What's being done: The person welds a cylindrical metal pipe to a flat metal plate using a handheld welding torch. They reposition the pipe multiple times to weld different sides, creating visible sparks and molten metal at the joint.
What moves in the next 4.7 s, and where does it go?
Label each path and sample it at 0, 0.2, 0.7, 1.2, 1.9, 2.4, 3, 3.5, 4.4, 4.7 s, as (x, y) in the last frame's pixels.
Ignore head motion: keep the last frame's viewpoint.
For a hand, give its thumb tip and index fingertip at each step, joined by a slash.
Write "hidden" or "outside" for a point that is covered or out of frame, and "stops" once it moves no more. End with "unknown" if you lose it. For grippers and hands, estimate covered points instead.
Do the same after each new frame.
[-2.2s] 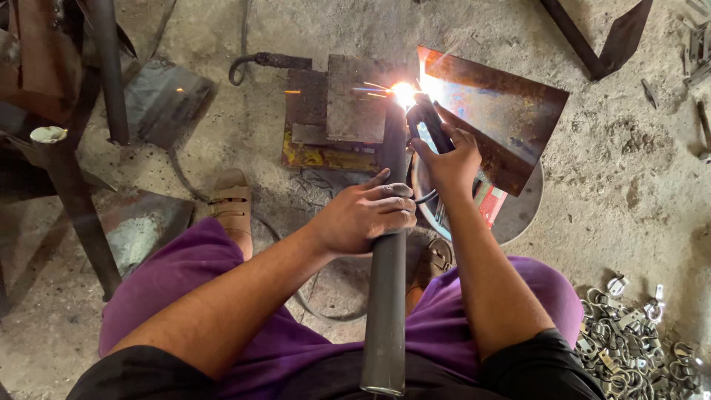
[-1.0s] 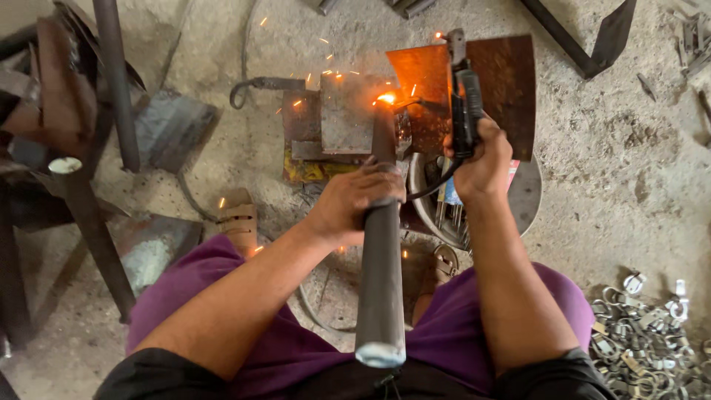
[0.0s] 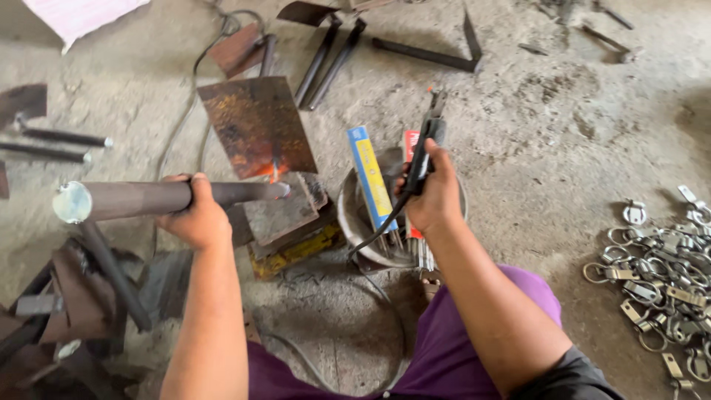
black welding electrode holder: (425, 147) (454, 145) (475, 146) (433, 156) (341, 165) (380, 175) (436, 202) (453, 185) (420, 215) (384, 240)
metal pipe with rusty plate: (228, 183) (233, 190) (310, 45) (367, 88) stops
thin welding rod: hidden hidden hidden hidden hidden hidden hidden (383, 240) (376, 284) (354, 296)
small dark welding glass: hidden hidden hidden (192, 234) (136, 296) (186, 280) hidden hidden hidden hidden
left hand: (196, 176)/(186, 179) (206, 158)/(190, 156) (281, 105)/(224, 73) (219, 238)/(196, 229) (158, 292)/(134, 306) (206, 280)/(182, 281) (383, 238)/(376, 246) (392, 242)/(375, 247) (382, 341)/(378, 345) (317, 348)/(316, 345)
right hand: (434, 142)/(418, 155) (459, 142)/(445, 157) (473, 142)/(463, 147) (419, 171)/(416, 164) (340, 185)/(355, 170) (377, 175)/(368, 180) (439, 199)/(421, 201) (454, 192)/(438, 186) (417, 219)/(408, 218) (378, 247)/(375, 240)

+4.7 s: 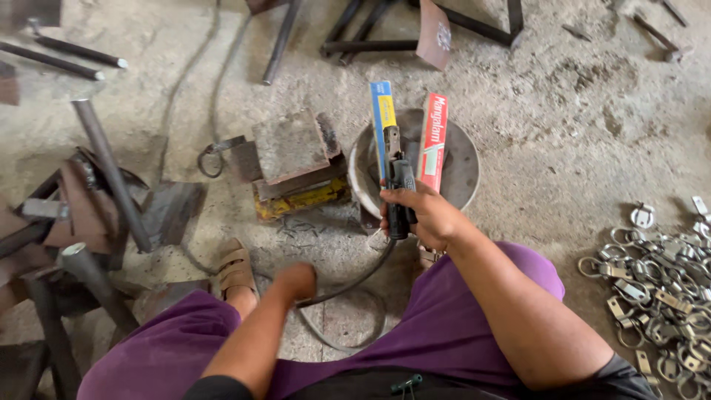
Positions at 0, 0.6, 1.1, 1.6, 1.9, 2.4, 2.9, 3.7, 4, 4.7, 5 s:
black welding electrode holder: (398, 187) (346, 194) (330, 223) (328, 226) (338, 222) (275, 286) (354, 195) (386, 138) (401, 141) (406, 146) (394, 144)
metal pipe with gray plate: (120, 306) (120, 306) (120, 306) (120, 306) (120, 306) (120, 306) (59, 369) (105, 336) (22, 312) (221, 127) (252, 134)
thin welding rod: (353, 247) (79, 382) (210, 296) (226, 301) (234, 273) (143, 266) (219, 183) (314, 79) (341, 72) (362, 91) (348, 96)
small dark welding glass: hidden outside (218, 294) (246, 286) (232, 282) (117, 293) hidden hidden hidden hidden hidden
left hand: (311, 288)/(310, 286) (48, 310)/(44, 307) (230, 278)/(228, 272) (255, 277)/(253, 269) (241, 278)/(235, 266) (121, 285)/(98, 279) (33, 285)/outside (96, 317)/(58, 324) (5, 294)/outside (189, 125)/(200, 114) (230, 129)/(246, 129)
right hand: (390, 192)/(388, 186) (335, 213)/(348, 179) (324, 245)/(336, 215) (323, 251)/(334, 224) (327, 240)/(333, 212) (274, 290)/(264, 272) (349, 182)/(346, 185) (383, 133)/(379, 143) (393, 129)/(392, 141) (383, 146)/(405, 136) (369, 149)/(390, 138)

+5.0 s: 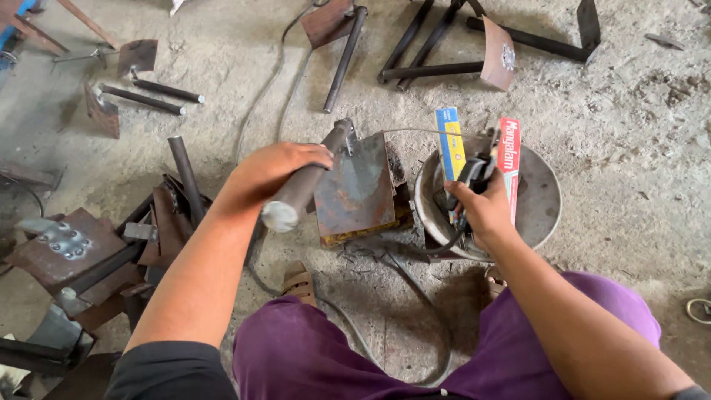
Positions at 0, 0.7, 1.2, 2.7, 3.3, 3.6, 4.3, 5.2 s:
black welding electrode holder: (477, 178) (411, 184) (414, 187) (391, 212) (400, 212) (413, 191) (408, 197) (408, 199)
metal pipe with gray plate: (331, 169) (318, 167) (314, 168) (320, 169) (315, 171) (316, 169) (319, 169) (323, 170)
thin welding rod: (428, 131) (376, 145) (379, 147) (362, 169) (366, 173) (377, 150) (376, 158) (377, 161)
left hand: (317, 168)/(333, 167) (311, 177)/(296, 158) (309, 174)/(294, 157) (317, 179)/(302, 156) (313, 178)/(295, 156) (317, 177)/(299, 154) (314, 191)/(295, 156) (315, 214)/(296, 182)
right hand: (450, 183)/(472, 171) (390, 208)/(422, 184) (393, 207)/(425, 183) (394, 231)/(406, 202) (394, 230)/(411, 196) (397, 217)/(421, 194) (394, 221)/(412, 197) (394, 221)/(416, 197)

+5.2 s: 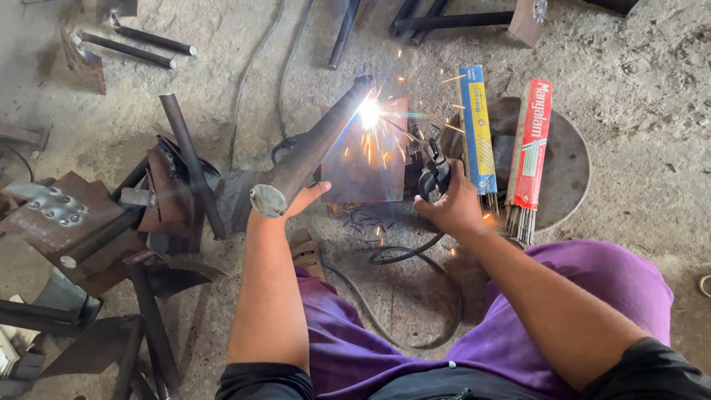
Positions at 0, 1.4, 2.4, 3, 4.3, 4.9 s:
black welding electrode holder: (433, 172) (439, 172) (435, 174) (432, 173) (378, 219) (364, 219)
thin welding rod: (400, 128) (404, 130) (404, 134) (397, 133) (337, 184) (329, 184)
small dark welding glass: hidden hidden hidden hidden (217, 163) (180, 196)
left hand: (327, 186)/(305, 149) (321, 187)/(302, 161) (321, 182)/(309, 156) (322, 161)/(298, 123) (229, 149)/(215, 131) (189, 181)/(174, 166)
right hand: (417, 197)/(441, 170) (419, 199)/(444, 174) (417, 200)/(441, 173) (417, 201)/(440, 170) (395, 230)/(372, 202) (382, 232)/(357, 205)

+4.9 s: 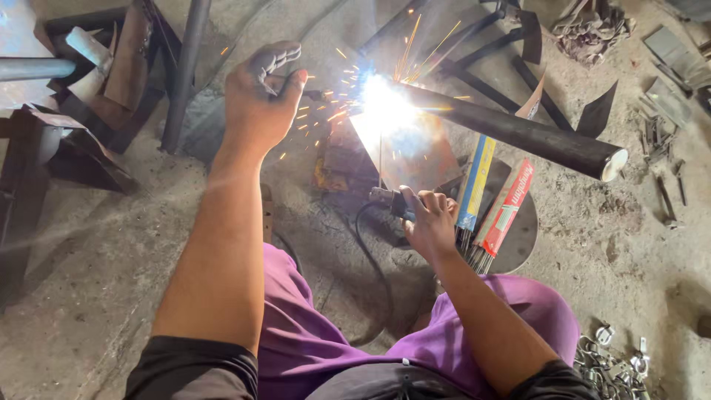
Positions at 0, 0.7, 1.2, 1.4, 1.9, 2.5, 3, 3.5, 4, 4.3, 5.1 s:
black welding electrode holder: (398, 203) (395, 202) (394, 202) (392, 200) (393, 201) (396, 201) (400, 201) (401, 201) (403, 202) (406, 204) (415, 205)
small dark welding glass: (278, 83) (256, 87) (253, 88) (254, 89) (259, 89) (259, 94) (264, 95) (266, 95) (267, 94) (267, 95) (294, 92)
left hand: (300, 74)/(294, 49) (279, 79)/(270, 51) (277, 79)/(268, 52) (278, 80)/(270, 54) (284, 81)/(276, 53) (283, 88)/(274, 59) (288, 87)/(281, 60) (289, 90)/(283, 62) (292, 89)/(284, 59) (291, 88)/(284, 61) (319, 89)/(316, 61)
right hand: (405, 223)/(403, 188) (400, 222)/(400, 187) (400, 222)/(402, 186) (401, 223)/(402, 186) (403, 223)/(405, 182) (404, 225)/(406, 183) (405, 224)/(408, 183) (407, 225)/(409, 183) (409, 225)/(410, 184) (409, 225)/(411, 184) (416, 221)/(419, 187)

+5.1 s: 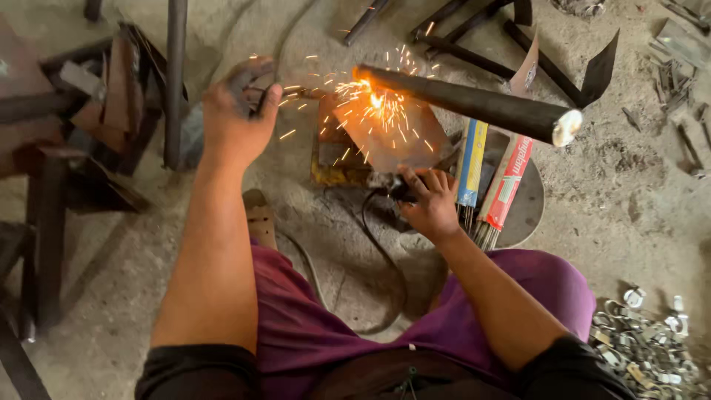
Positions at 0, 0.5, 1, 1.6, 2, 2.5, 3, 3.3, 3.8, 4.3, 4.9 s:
black welding electrode holder: (400, 188) (528, 169) (595, 161) (497, 155) (476, 150) (472, 148) (475, 148) stops
metal pipe with gray plate: (428, 106) (431, 114) (397, 56) (329, 96) (321, 94) stops
thin welding rod: (371, 142) (487, 113) (614, 80) (470, 103) (452, 101) (450, 100) (453, 98) stops
left hand: (275, 88)/(268, 60) (455, 117)/(499, 78) (451, 14)/outside (322, 79)/(301, 71) (300, 71)/(283, 67) (298, 74)/(287, 68) (298, 74)/(287, 66) (299, 75)/(287, 66) (297, 77)/(284, 70) (300, 76)/(286, 67) (303, 76)/(288, 68)
right hand: (404, 203)/(400, 169) (505, 179)/(531, 166) (577, 158)/(591, 155) (474, 180)/(517, 138) (455, 171)/(493, 130) (450, 170)/(489, 133) (451, 170)/(488, 139) (452, 167)/(493, 133) (458, 168)/(487, 134) (454, 166)/(493, 136) (453, 165)/(492, 131)

